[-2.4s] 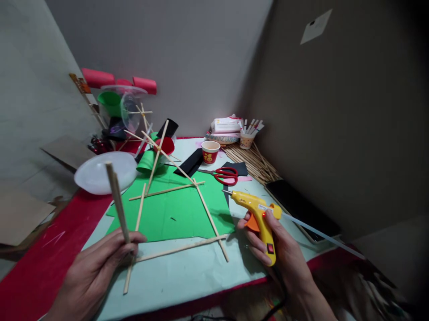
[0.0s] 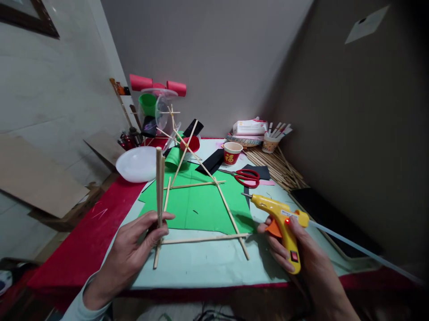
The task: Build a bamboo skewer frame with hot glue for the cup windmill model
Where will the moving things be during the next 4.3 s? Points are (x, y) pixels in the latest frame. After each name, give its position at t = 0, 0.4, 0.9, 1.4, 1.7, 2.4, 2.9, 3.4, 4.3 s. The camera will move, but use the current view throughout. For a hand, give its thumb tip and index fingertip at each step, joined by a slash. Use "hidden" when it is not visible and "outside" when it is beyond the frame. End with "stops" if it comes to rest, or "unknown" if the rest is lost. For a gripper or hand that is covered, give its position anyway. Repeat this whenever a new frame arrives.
yellow hot glue gun: (282, 219) (280, 218) (266, 203) (257, 198) (258, 201) (259, 206) stops
bamboo skewer: (160, 192) (166, 199) (170, 201) (162, 196) (161, 192) (203, 186) (210, 187) (192, 179) (197, 181)
left hand: (167, 227)/(172, 221) (173, 230)/(174, 223) (164, 232)/(170, 223) (162, 233)/(166, 225) (168, 230)/(170, 227) (166, 228)/(172, 229) (153, 258)/(144, 259) (150, 251)/(145, 249) (142, 253)/(142, 245)
right hand: (285, 216)/(266, 223) (283, 216)/(263, 225) (259, 203)/(254, 210) (257, 196)/(251, 203) (267, 200)/(268, 213) (167, 231)/(165, 223) (171, 225)/(169, 225) (159, 218)/(158, 218) (166, 213)/(163, 216)

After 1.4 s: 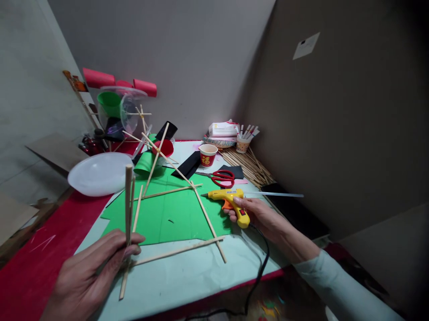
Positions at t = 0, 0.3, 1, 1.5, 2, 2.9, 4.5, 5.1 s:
bamboo skewer: (128, 210) (126, 207) (174, 195) (179, 196) (159, 189) (165, 192) (124, 214) (142, 215)
left hand: (129, 254)/(134, 244) (133, 251)/(138, 247) (131, 249)/(140, 249) (119, 287)/(105, 293) (115, 279)/(108, 279) (102, 285)/(103, 274) unknown
right hand: (230, 198)/(226, 205) (240, 200)/(242, 212) (129, 256)/(127, 245) (136, 246)/(133, 246) (121, 240)/(119, 240) (129, 233)/(126, 236) (122, 248)/(119, 240) (129, 246)/(135, 252)

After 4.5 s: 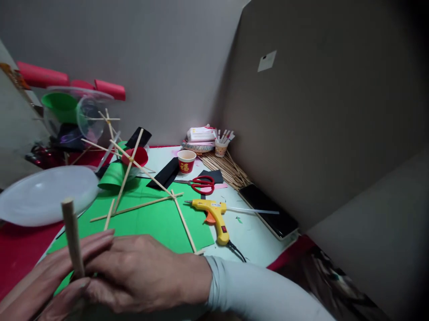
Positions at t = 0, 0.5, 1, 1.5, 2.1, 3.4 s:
bamboo skewer: (75, 250) (102, 246) (126, 226) (147, 220) (113, 255) (108, 253)
right hand: (69, 299)/(67, 287) (82, 291)/(92, 296) (79, 292)/(79, 296) (79, 273)/(83, 265) (96, 279)/(92, 257) (103, 258)/(107, 254)

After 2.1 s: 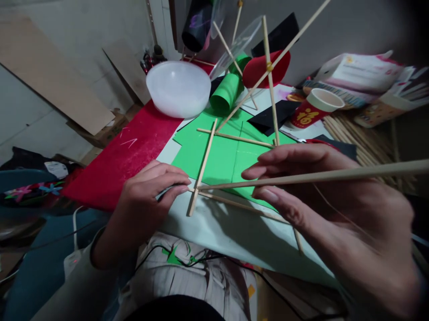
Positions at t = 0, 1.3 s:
bamboo skewer: (305, 178) (272, 170)
right hand: (255, 189)/(262, 164) (256, 171)/(268, 170)

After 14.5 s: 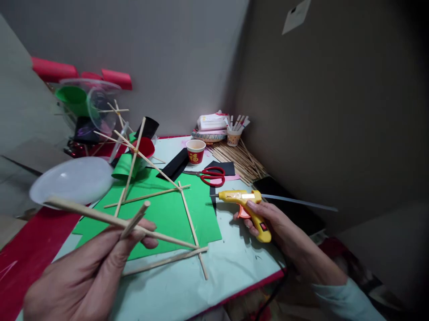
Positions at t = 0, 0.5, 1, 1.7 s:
yellow hot glue gun: (247, 203) (236, 193) (229, 191) (223, 199)
bamboo skewer: hidden (133, 227) (137, 228) (143, 229)
bamboo skewer: hidden (124, 223) (129, 225) (139, 230)
right hand: (243, 201)/(242, 218) (237, 189)/(230, 204) (233, 188)/(243, 212) (193, 160)/(190, 164)

